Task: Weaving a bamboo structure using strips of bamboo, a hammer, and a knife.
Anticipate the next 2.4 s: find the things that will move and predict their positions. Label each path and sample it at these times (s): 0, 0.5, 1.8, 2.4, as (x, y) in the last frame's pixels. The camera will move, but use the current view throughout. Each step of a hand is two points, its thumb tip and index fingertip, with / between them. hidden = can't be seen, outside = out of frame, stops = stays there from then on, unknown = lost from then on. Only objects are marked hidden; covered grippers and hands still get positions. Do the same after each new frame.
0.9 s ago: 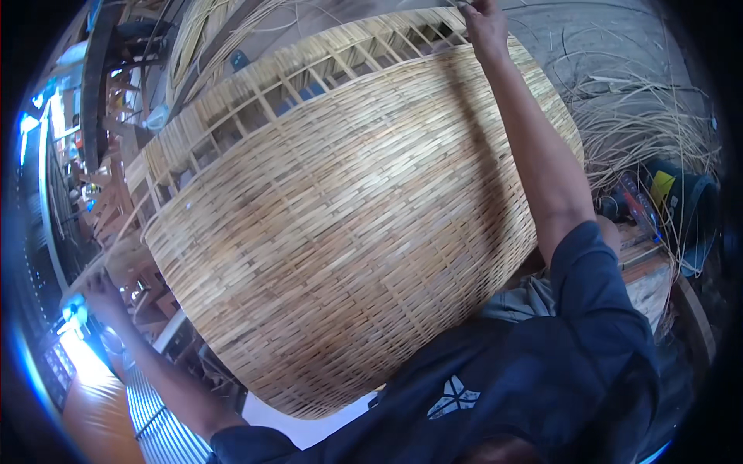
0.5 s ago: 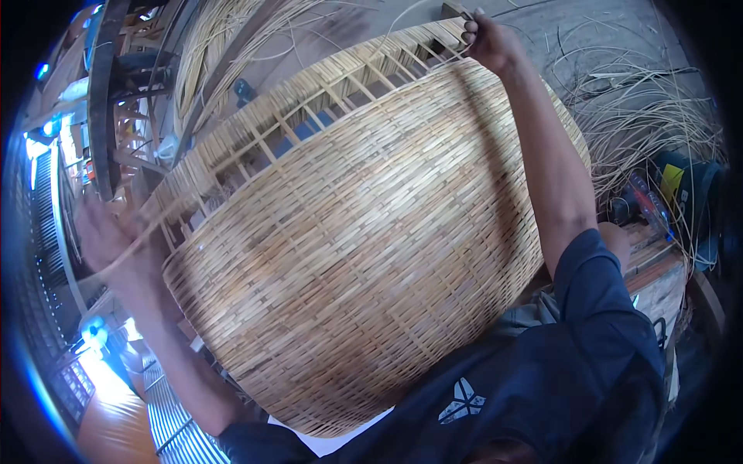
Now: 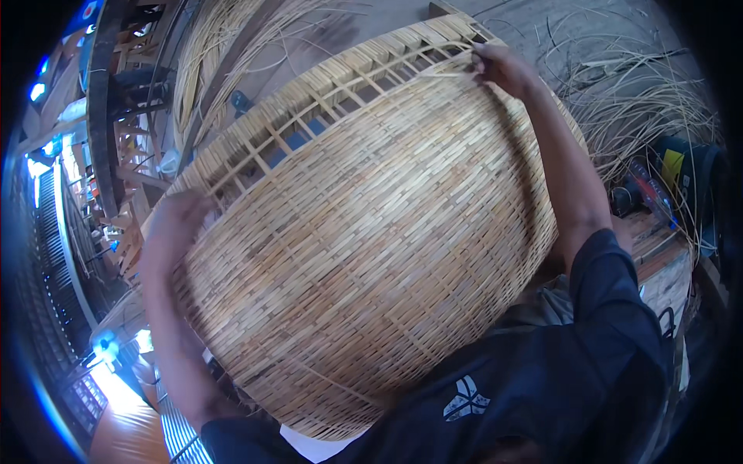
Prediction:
long thin bamboo weaving strip: (331, 125) (278, 155) (203, 237) (329, 112)
left hand: (200, 211)/(191, 220) (141, 347)/(138, 344) (143, 285)/(152, 288) (291, 195)/(253, 158)
right hand: (468, 47)/(473, 65) (378, 80)/(386, 85) (250, 187)/(241, 165) (451, 40)/(443, 42)

